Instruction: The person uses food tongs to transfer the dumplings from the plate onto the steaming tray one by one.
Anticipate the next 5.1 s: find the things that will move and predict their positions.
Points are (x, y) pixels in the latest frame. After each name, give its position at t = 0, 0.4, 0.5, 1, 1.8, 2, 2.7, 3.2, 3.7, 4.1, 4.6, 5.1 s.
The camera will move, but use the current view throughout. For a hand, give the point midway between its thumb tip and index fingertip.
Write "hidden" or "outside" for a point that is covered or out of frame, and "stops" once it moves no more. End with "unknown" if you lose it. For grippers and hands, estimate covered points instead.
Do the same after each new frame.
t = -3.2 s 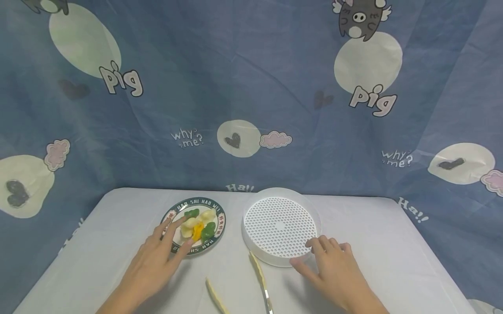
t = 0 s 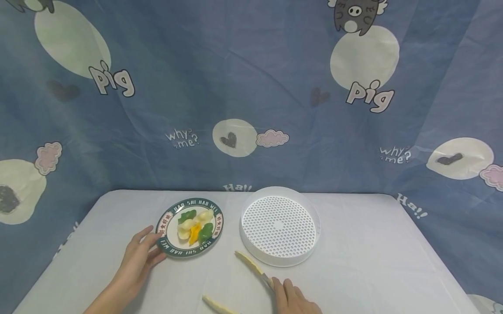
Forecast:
yellow-tipped metal food tongs: hidden (265, 275) (265, 273) (266, 257) (258, 254) (254, 250) (238, 234) (236, 233) (234, 234) (235, 235) (240, 231) (256, 223)
green dumpling: (205, 232) (205, 232) (205, 232) (205, 232) (205, 232) (205, 232) (205, 232) (205, 232) (206, 231) (206, 232) (210, 228) (226, 215)

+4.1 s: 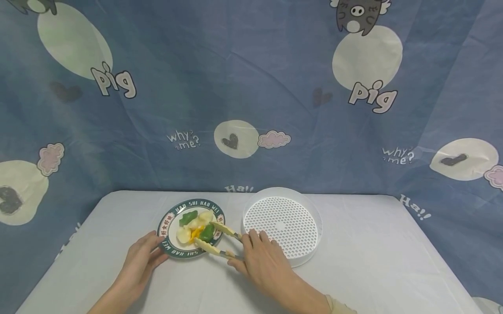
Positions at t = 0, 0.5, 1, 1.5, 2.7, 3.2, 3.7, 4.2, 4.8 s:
yellow-tipped metal food tongs: (237, 236) (241, 232) (258, 224) (279, 217) (282, 221) (284, 223) (284, 221) (269, 223) (248, 228)
green dumpling: (207, 233) (212, 229) (227, 216) (250, 208) (255, 212) (255, 213) (253, 225) stops
right hand: (230, 249) (235, 248) (250, 235) (271, 230) (275, 236) (275, 236) (275, 234) (260, 238) (241, 244)

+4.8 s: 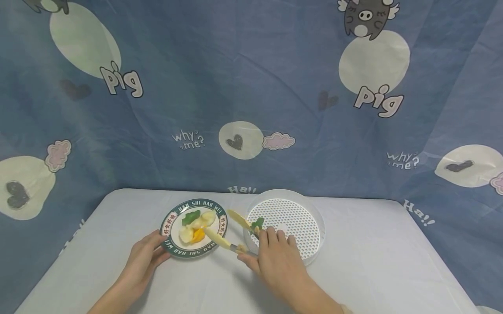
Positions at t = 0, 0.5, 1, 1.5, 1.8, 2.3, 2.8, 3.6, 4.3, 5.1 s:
yellow-tipped metal food tongs: (251, 229) (240, 236) (232, 236) (230, 236) (227, 239) (227, 240) (226, 240) (230, 240) (237, 238) (253, 225)
orange dumpling: (198, 235) (198, 235) (198, 235) (198, 235) (198, 237) (197, 238) (197, 237) (200, 237) (206, 234) (224, 218)
right hand: (244, 245) (232, 251) (225, 251) (222, 249) (222, 252) (221, 254) (221, 254) (223, 252) (231, 250) (248, 238)

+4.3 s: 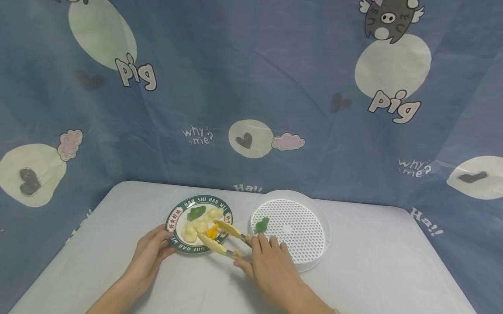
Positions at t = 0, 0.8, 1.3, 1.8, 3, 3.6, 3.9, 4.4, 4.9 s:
yellow-tipped metal food tongs: (243, 237) (259, 225) (273, 220) (288, 215) (291, 215) (278, 218) (269, 219) (250, 225) (237, 232)
orange dumpling: (212, 232) (230, 216) (244, 210) (261, 202) (266, 215) stops
right hand: (236, 249) (254, 238) (266, 231) (279, 229) (281, 226) (270, 232) (261, 234) (242, 239) (230, 247)

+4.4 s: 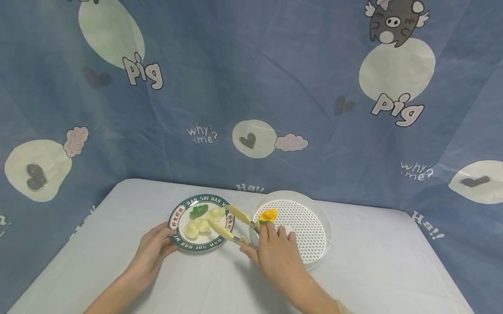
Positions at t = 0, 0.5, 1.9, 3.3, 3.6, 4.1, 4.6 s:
yellow-tipped metal food tongs: (252, 224) (239, 231) (234, 231) (251, 225) (255, 225) (254, 229) (257, 232)
pale white dumpling: (203, 227) (203, 227) (209, 224) (226, 216) (234, 218) (239, 229) (240, 228)
right hand: (244, 238) (232, 245) (230, 243) (248, 237) (251, 236) (253, 238) (254, 243)

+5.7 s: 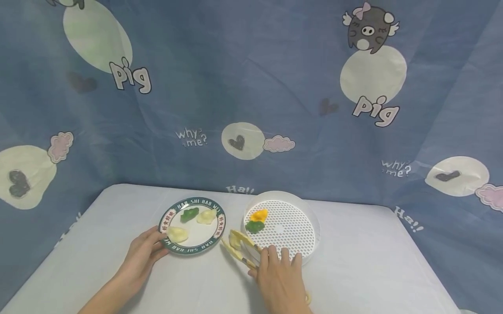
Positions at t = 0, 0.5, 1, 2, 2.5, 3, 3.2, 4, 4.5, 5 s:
yellow-tipped metal food tongs: (256, 248) (252, 249) (252, 252) (263, 232) (272, 226) (292, 218) (294, 220) (288, 223) (265, 224) (242, 225)
pale white dumpling: (235, 242) (235, 242) (229, 246) (240, 222) (250, 215) (270, 207) (273, 209) (274, 219) stops
right hand: (251, 263) (246, 266) (247, 267) (260, 246) (268, 239) (287, 231) (289, 232) (282, 233) (259, 238) (236, 236)

